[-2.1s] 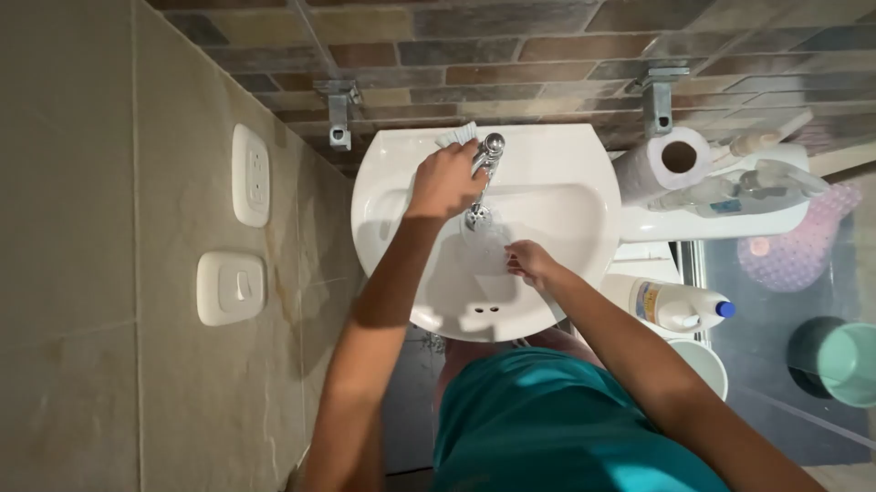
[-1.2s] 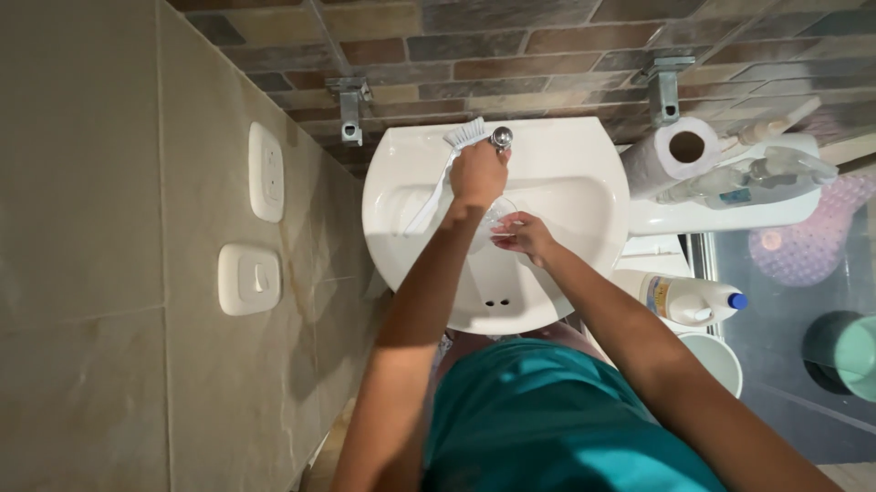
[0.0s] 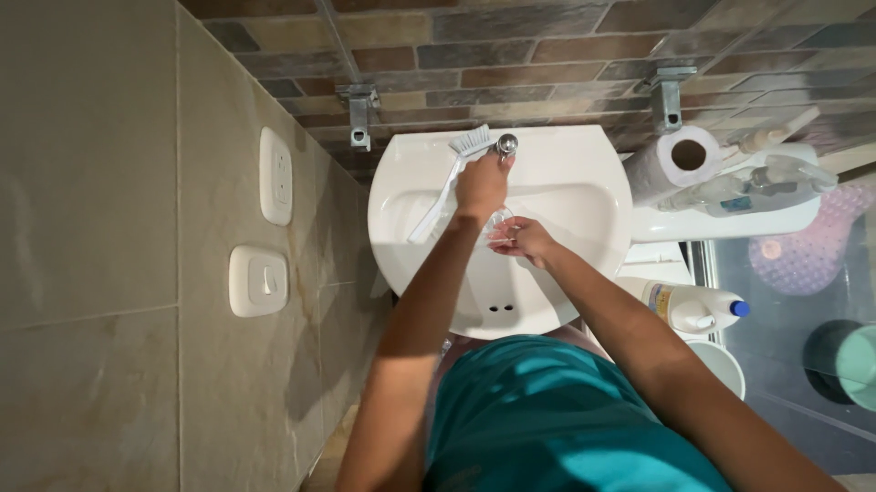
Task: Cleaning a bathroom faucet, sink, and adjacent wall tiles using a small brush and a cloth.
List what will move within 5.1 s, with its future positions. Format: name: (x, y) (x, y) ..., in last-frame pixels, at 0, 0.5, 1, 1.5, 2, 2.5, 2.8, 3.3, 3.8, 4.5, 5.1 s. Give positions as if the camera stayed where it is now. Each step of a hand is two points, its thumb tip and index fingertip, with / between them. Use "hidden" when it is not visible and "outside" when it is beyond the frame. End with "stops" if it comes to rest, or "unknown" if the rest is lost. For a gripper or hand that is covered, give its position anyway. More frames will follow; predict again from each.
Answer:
left hand: (508, 156)/(501, 172) (457, 226)/(468, 246) (492, 223)/(486, 212) (476, 222)/(474, 215) (479, 223)/(476, 210) (474, 213)/(482, 222) (484, 235)/(482, 236) (471, 221)/(467, 217) (480, 217)/(474, 201) (447, 229)/(445, 228) (456, 237)/(453, 229)
right hand: (503, 226)/(498, 226) (509, 218)/(505, 208) (507, 221)/(504, 204) (503, 200)/(482, 213) (518, 188)/(510, 202) (509, 215)/(513, 219) (499, 215)/(498, 212) (475, 246)/(471, 237) (506, 225)/(519, 183) (494, 205)/(485, 203) (474, 196)/(473, 199)

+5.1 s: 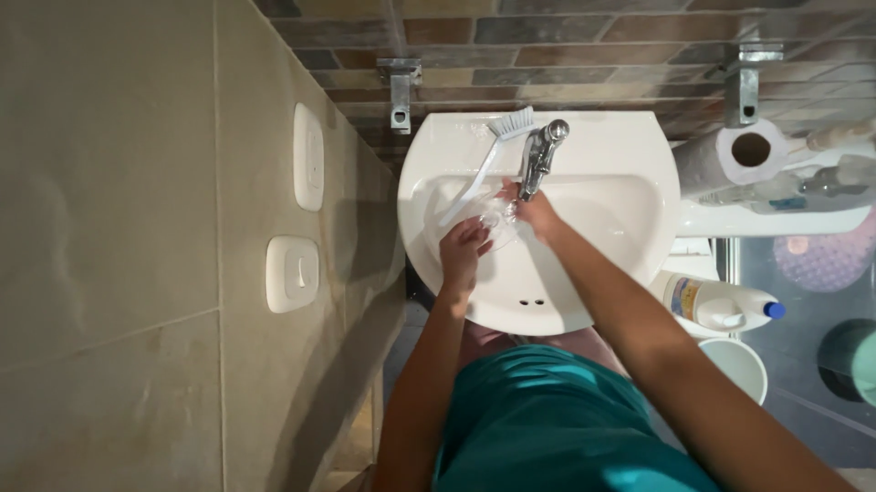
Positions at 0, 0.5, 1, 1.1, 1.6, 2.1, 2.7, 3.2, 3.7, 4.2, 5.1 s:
white scrub brush: (486, 163) (486, 163) (486, 163) (486, 163) (486, 163) (486, 163) (486, 163) (486, 163) (486, 163) (484, 146) (643, 124)
left hand: (484, 226)/(480, 217) (496, 203)/(505, 201) (504, 186)/(520, 184) (513, 194)/(512, 185) (495, 190)/(494, 183) (486, 197)/(486, 188) (481, 208)/(493, 212) (494, 212)/(495, 213) (518, 239)/(502, 241) (485, 170)/(472, 150) (657, 131)/(647, 112)
right hand: (503, 182)/(501, 185) (550, 215)/(539, 204) (557, 187)/(575, 146) (543, 169)/(573, 122) (532, 161)/(561, 114) (539, 150)/(555, 116) (548, 150)/(553, 116) (541, 132)/(565, 125) (527, 122)/(565, 120) (554, 233)/(576, 204) (663, 220)/(667, 203)

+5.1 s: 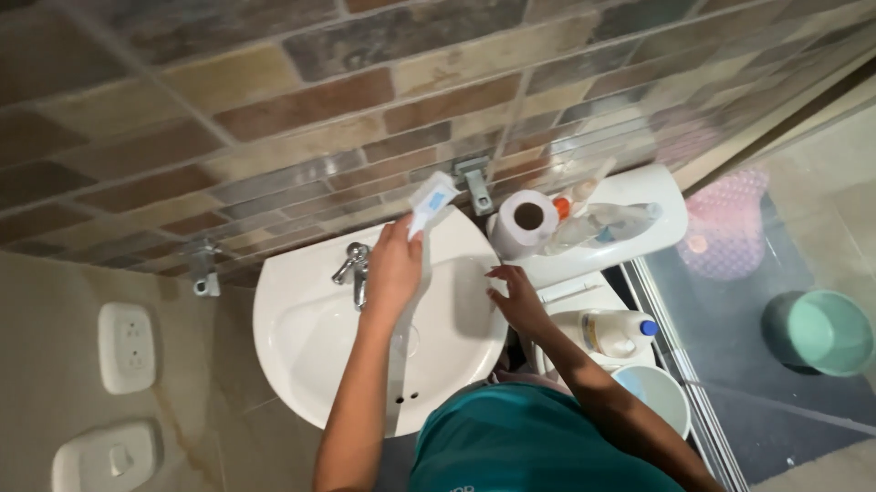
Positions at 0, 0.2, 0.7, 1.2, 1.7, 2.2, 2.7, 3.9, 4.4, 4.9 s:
white scrub brush: (413, 230) (402, 244) (375, 299) (374, 309) (367, 314) (406, 293) (415, 272) (438, 213) (426, 206) (415, 210)
white paper roll: (521, 225) (521, 225) (521, 225) (517, 224) (534, 272) (693, 284) (668, 179) (679, 168) stops
left hand: (417, 236)/(412, 220) (406, 246)/(400, 234) (380, 302)/(370, 291) (379, 315)/(369, 301) (377, 322)/(364, 306) (419, 305)/(408, 287) (426, 273)/(409, 258) (425, 219)/(466, 188) (449, 202)/(453, 187) (433, 207)/(438, 178)
right hand: (488, 290)/(488, 274) (477, 318)/(470, 292) (454, 355)/(441, 344) (534, 216)/(532, 211) (560, 285)/(542, 273) (750, 306)/(722, 280) (708, 182)/(686, 181) (663, 175)/(672, 148) (618, 184)/(619, 156) (610, 186)/(611, 157)

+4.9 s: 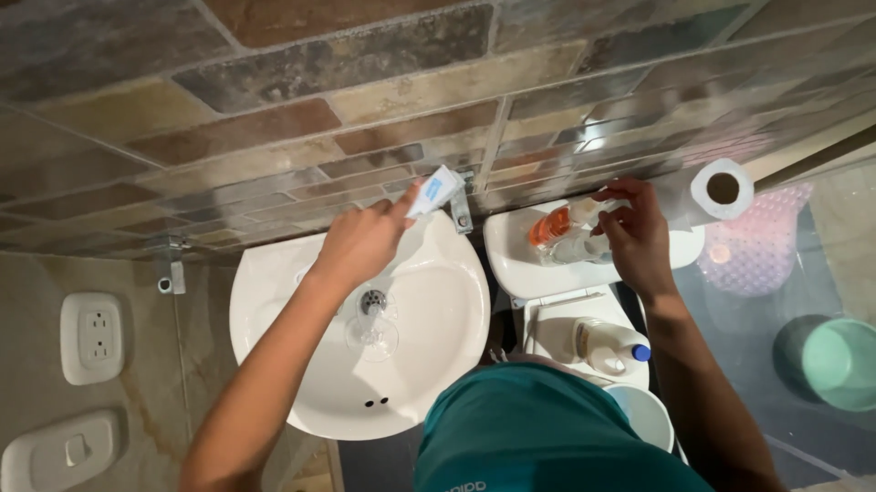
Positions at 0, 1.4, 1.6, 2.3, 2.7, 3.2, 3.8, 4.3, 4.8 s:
white scrub brush: (389, 224) (432, 217) (390, 236) (423, 216) (401, 213) (537, 120) (611, 129) (550, 164) (549, 105)
left hand: (406, 225)/(416, 191) (466, 198)/(448, 200) (419, 208)/(403, 214) (455, 188)/(433, 199) (429, 186)/(410, 182) (586, 106)/(552, 115) (645, 101)/(636, 144) (558, 137)/(567, 167) (549, 61)/(565, 114)
right hand: (606, 217)/(610, 185) (571, 255)/(576, 225) (585, 260)/(591, 229) (561, 273)/(560, 244) (544, 263)/(542, 237) (571, 269)/(564, 245) (614, 290)/(612, 268) (599, 260)/(610, 229) (563, 255)/(570, 222)

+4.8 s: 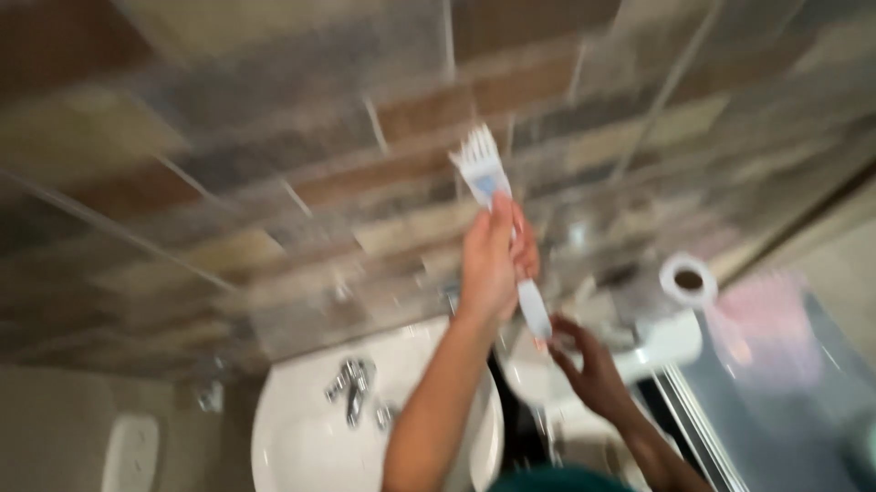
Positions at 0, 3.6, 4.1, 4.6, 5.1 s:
white scrub brush: (504, 225) outside (118, 284) (210, 317) (194, 344)
left hand: (498, 198)/(516, 230) outside (125, 245)/(130, 259) (205, 291)/(210, 290) (167, 322)/(202, 320)

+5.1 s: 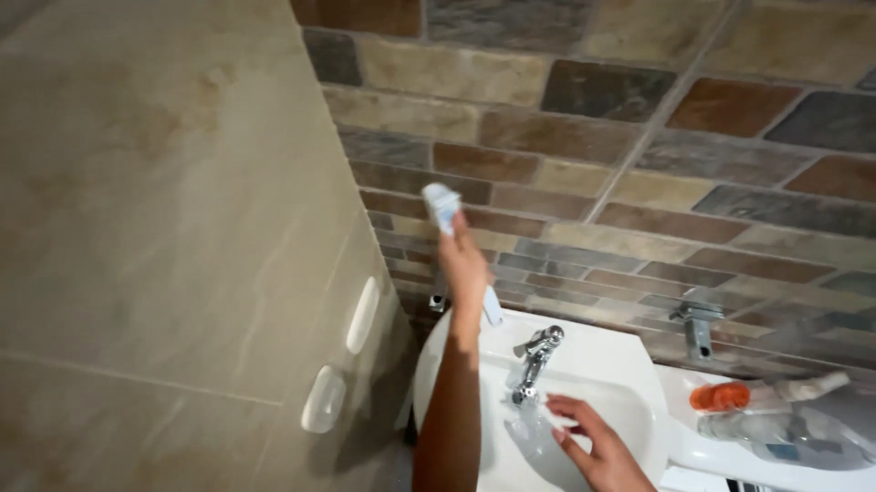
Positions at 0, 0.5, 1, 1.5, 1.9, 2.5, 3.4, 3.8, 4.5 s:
white scrub brush: (461, 249) (525, 221) (521, 237) (541, 242) (551, 257) (546, 297) (518, 297) (545, 300) (498, 312)
left hand: (456, 219)/(474, 231) (545, 206)/(535, 199) (535, 216)/(506, 203) (569, 221)/(554, 210) (558, 218)/(563, 263) (551, 259)/(556, 299) (473, 267)/(510, 281) (527, 271)/(559, 297) (470, 284)/(498, 300)
right hand: (558, 430)/(549, 409) (612, 402)/(599, 384) (638, 403)/(631, 374) (660, 398)/(654, 368) (630, 386)/(616, 360) (612, 374)/(602, 351) (624, 399)/(622, 383) (761, 425)/(767, 410) (752, 419)/(755, 404)

